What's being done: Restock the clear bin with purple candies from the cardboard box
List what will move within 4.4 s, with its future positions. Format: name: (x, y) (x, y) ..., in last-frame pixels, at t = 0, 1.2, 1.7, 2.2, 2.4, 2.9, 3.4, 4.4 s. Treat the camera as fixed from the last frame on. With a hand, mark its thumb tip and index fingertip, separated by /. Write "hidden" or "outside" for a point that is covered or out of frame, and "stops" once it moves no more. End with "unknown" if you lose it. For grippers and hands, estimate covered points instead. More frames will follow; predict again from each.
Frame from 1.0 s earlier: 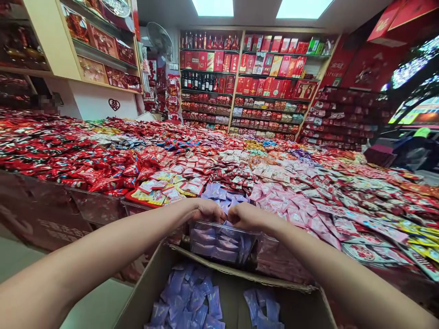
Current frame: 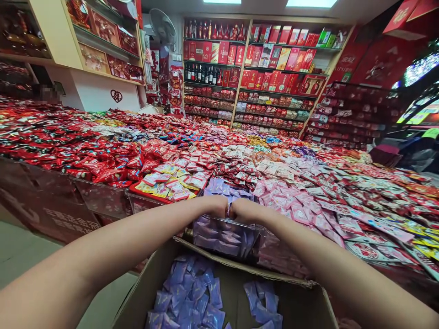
left hand: (231, 217)/(226, 220) (226, 206)/(229, 207) unknown
right hand: (235, 224)/(233, 224) (226, 218)/(224, 219) (223, 221)/(219, 220) (213, 233)/(214, 228) (217, 225)/(217, 226) (217, 225)/(216, 225) (214, 234)/(214, 222) (214, 243)/(213, 237)

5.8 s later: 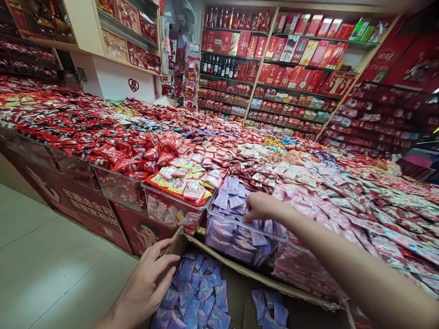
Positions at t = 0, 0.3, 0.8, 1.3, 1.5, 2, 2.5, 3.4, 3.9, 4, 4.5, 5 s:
right hand: (247, 221)/(250, 214) (250, 218)/(249, 215) (250, 183)/(252, 180) (247, 193)/(245, 192) (258, 195)/(257, 195) (242, 216)/(241, 206) (240, 216)/(243, 205) (246, 222)/(254, 215) (256, 217)/(252, 210) (256, 218)/(251, 209) (257, 222)/(257, 209) (274, 220)/(266, 213)

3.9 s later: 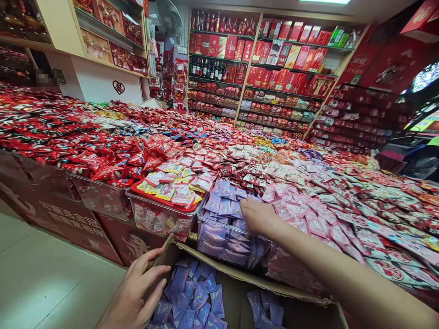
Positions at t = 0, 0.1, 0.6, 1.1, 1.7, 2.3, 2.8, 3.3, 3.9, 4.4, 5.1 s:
right hand: (248, 219)/(243, 212) (247, 220)/(242, 211) (249, 225)/(248, 211) (265, 221)/(258, 215) (251, 216)/(246, 214) (250, 230)/(247, 224) (249, 228)/(246, 223) (241, 232)/(239, 228) (242, 227)/(238, 229) (239, 231)/(235, 229) (243, 219)/(245, 221)

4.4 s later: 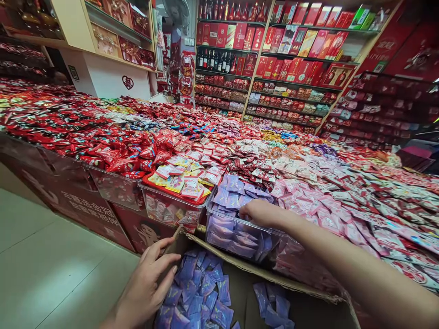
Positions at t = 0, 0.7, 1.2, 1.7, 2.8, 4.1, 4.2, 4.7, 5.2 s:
purple candy packet: hidden hidden hidden hidden (237, 257) (231, 250) (231, 251) (245, 267) (251, 266)
purple candy packet: hidden hidden hidden hidden (246, 266) (241, 260) (241, 261) (233, 255) (233, 251)
left hand: (172, 267)/(182, 257) (172, 268)/(182, 258) (172, 267)/(181, 258) (177, 286)/(192, 274) (251, 267)/(241, 252) (240, 251)/(235, 246) (237, 246)/(235, 246) (243, 260)/(237, 251) (241, 255)/(235, 244)
right hand: (247, 224)/(243, 222) (252, 212)/(255, 214) outside/(218, 310) outside unknown

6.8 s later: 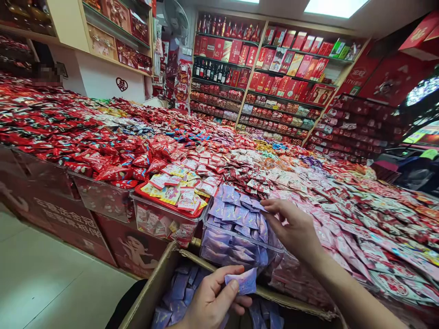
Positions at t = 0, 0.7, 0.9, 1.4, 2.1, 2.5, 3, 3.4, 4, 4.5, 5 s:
purple candy packet: (257, 205) (231, 197) (231, 196) hidden hidden hidden hidden hidden hidden hidden hidden
purple candy packet: (242, 281) (240, 285) (237, 281) (249, 294) (251, 216) (229, 232) (229, 233) (229, 228) (229, 226) hidden hidden
left hand: (240, 281)/(244, 270) (238, 281)/(243, 275) (236, 277)/(241, 270) (243, 283)/(249, 278) (238, 276)/(244, 287) (239, 278)/(243, 291) (241, 282)/(244, 295) (242, 284)/(245, 297) (243, 284)/(245, 298) (222, 310)/(222, 311) (217, 326)/(221, 309)
right hand: (266, 214)/(264, 214) (237, 204)/(238, 206) (237, 204)/(238, 203) (259, 294)/(256, 294) (264, 224)/(263, 223) (234, 233)/(232, 231) (232, 238)/(232, 237) (232, 227)/(232, 227) (234, 223)/(233, 221) outside/(228, 328) outside

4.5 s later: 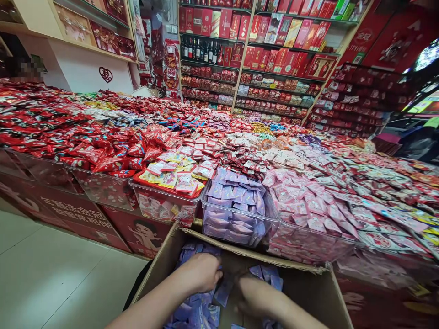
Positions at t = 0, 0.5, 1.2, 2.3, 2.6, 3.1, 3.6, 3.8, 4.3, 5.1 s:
purple candy packet: hidden hidden (248, 272) (247, 258) (264, 247) (225, 203) stops
left hand: (225, 274)/(225, 275) (222, 287)/(225, 275) (247, 267)/(246, 281) (252, 269)/(245, 257) (243, 253)/(243, 253) (241, 258)/(241, 257) stops
right hand: (242, 312)/(232, 289) (230, 328)/(218, 303) (252, 272)/(249, 279) (249, 275)/(249, 265) (268, 255)/(265, 244) (226, 203)/(222, 201) (226, 207)/(223, 207) (226, 207)/(224, 207) (231, 203)/(230, 203) (251, 208)/(250, 207)

